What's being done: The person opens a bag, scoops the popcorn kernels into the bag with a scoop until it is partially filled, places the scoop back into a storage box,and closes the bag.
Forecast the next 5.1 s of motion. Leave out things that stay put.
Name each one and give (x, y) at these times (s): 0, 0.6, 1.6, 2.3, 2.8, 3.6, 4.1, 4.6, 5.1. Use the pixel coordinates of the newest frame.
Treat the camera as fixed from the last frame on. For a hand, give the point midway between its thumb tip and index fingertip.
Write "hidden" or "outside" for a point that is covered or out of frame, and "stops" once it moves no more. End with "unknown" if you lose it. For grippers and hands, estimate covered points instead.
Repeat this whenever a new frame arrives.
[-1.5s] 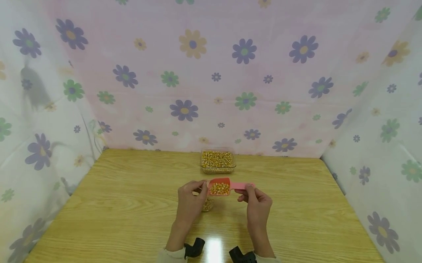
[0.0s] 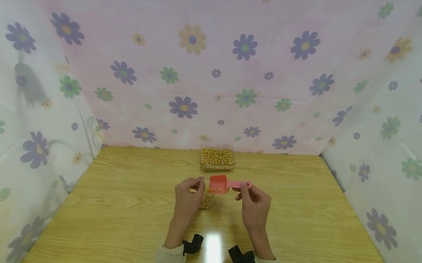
pink plastic scoop: (224, 184) (228, 175) (232, 157) (229, 159) (226, 160) (228, 157) (225, 160) (222, 172) (223, 181)
right hand: (235, 184) (237, 176) (228, 157) (236, 159) (234, 161) (239, 163) (238, 167) (237, 175) (239, 183)

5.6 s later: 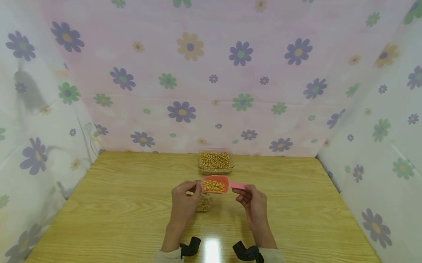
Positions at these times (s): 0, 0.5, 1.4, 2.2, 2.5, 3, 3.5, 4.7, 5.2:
pink plastic scoop: (222, 185) (222, 186) (223, 186) (224, 185) (226, 182) (233, 178) (236, 160) (224, 162) (223, 163)
right hand: (238, 186) (236, 184) (234, 185) (229, 188) (234, 186) (241, 183) (239, 162) (231, 161) (231, 163)

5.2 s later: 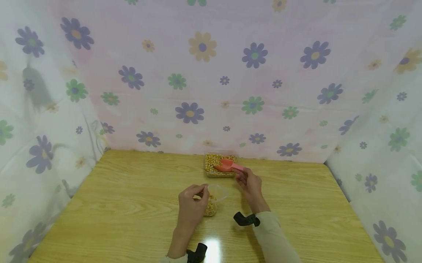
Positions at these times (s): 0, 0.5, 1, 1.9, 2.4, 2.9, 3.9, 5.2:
pink plastic scoop: (229, 167) (230, 165) (231, 162) (236, 171) (235, 187) (231, 195) (229, 191) (233, 194)
right hand: (238, 167) (239, 169) (240, 169) (248, 180) (250, 193) (246, 198) (242, 189) (237, 196)

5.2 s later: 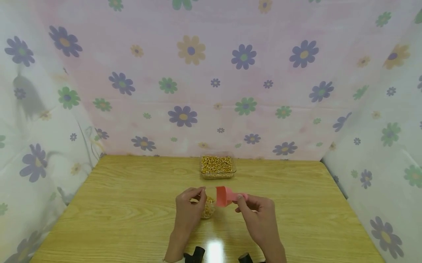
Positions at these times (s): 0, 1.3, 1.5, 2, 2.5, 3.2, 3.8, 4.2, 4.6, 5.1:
pink plastic scoop: (227, 197) (237, 169) (236, 167) (232, 166) (226, 167) (228, 166) (227, 166) (227, 174) (228, 182) (228, 189)
right hand: (231, 198) (241, 169) (240, 166) (234, 166) (233, 166) (238, 169) (239, 170) (241, 176) (243, 183) (242, 188)

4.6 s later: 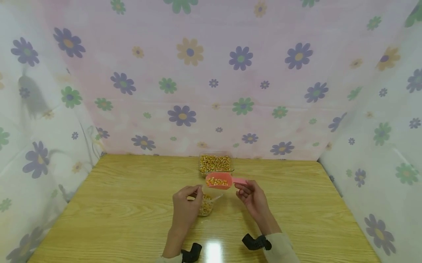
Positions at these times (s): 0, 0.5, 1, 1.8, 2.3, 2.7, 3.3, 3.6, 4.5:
pink plastic scoop: (226, 180) (226, 187) (223, 189) (229, 181) (238, 167) (236, 160) (228, 165) (226, 166) (230, 165)
right hand: (240, 181) (240, 185) (233, 185) (233, 182) (239, 170) (235, 161) (234, 162) (234, 164) (241, 170)

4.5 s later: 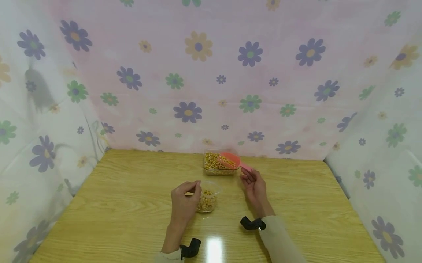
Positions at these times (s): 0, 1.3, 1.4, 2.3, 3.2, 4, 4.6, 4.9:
pink plastic scoop: (235, 163) (226, 185) (226, 184) (220, 188) (231, 168) (230, 161) (234, 164) (234, 164)
right hand: (246, 168) (239, 181) (239, 181) (229, 186) (240, 169) (239, 159) (244, 168) (236, 179)

